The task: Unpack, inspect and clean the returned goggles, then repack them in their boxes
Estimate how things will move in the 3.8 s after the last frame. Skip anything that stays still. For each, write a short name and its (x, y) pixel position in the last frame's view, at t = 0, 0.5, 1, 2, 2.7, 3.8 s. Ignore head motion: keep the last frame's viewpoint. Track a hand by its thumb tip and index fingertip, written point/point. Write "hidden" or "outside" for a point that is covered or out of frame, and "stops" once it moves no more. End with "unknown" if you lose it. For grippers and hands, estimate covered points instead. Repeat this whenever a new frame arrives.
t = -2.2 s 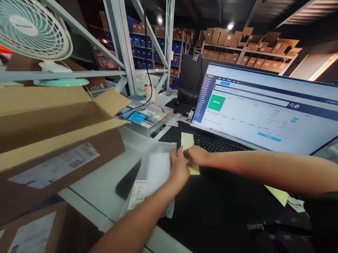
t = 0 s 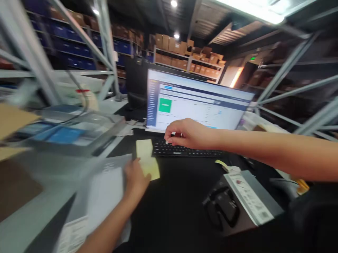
silver goggles box: (240, 202) (240, 202) (240, 202) (243, 202) (231, 198) (256, 243)
black computer mouse: hidden (268, 161) (268, 161) (268, 161) (265, 170) (251, 162)
left hand: (148, 173)/(142, 159) (218, 226)/(198, 175) (230, 229)/(211, 179) (234, 237)/(212, 180) (223, 239)/(208, 185) outside/(241, 219)
right hand: (172, 142)/(170, 144) (268, 183)/(265, 186) (266, 184)/(258, 186) (286, 195)/(266, 189) (261, 170)/(258, 164) (249, 162)/(249, 157)

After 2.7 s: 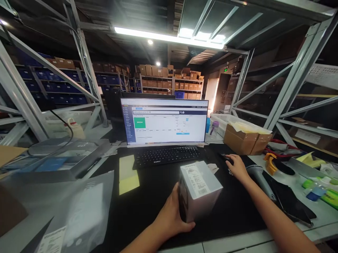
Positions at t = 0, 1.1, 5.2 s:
silver goggles box: (200, 190) (213, 220) (196, 197)
small yellow backing paper strip: (198, 164) (198, 164) (227, 157)
left hand: (190, 226)/(177, 182) (196, 242)/(192, 199) (191, 227)/(184, 183)
right hand: (227, 161)/(226, 156) (224, 158)/(224, 153) (222, 157)/(222, 151)

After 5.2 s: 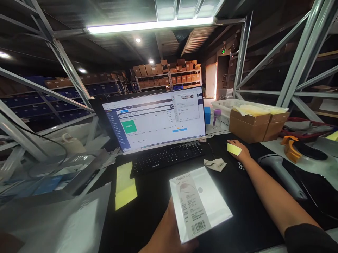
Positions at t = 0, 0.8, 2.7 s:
small yellow backing paper strip: (234, 149) (234, 149) (216, 149)
right hand: (229, 149)/(228, 142) (228, 148)/(228, 141) (222, 141)/(217, 146)

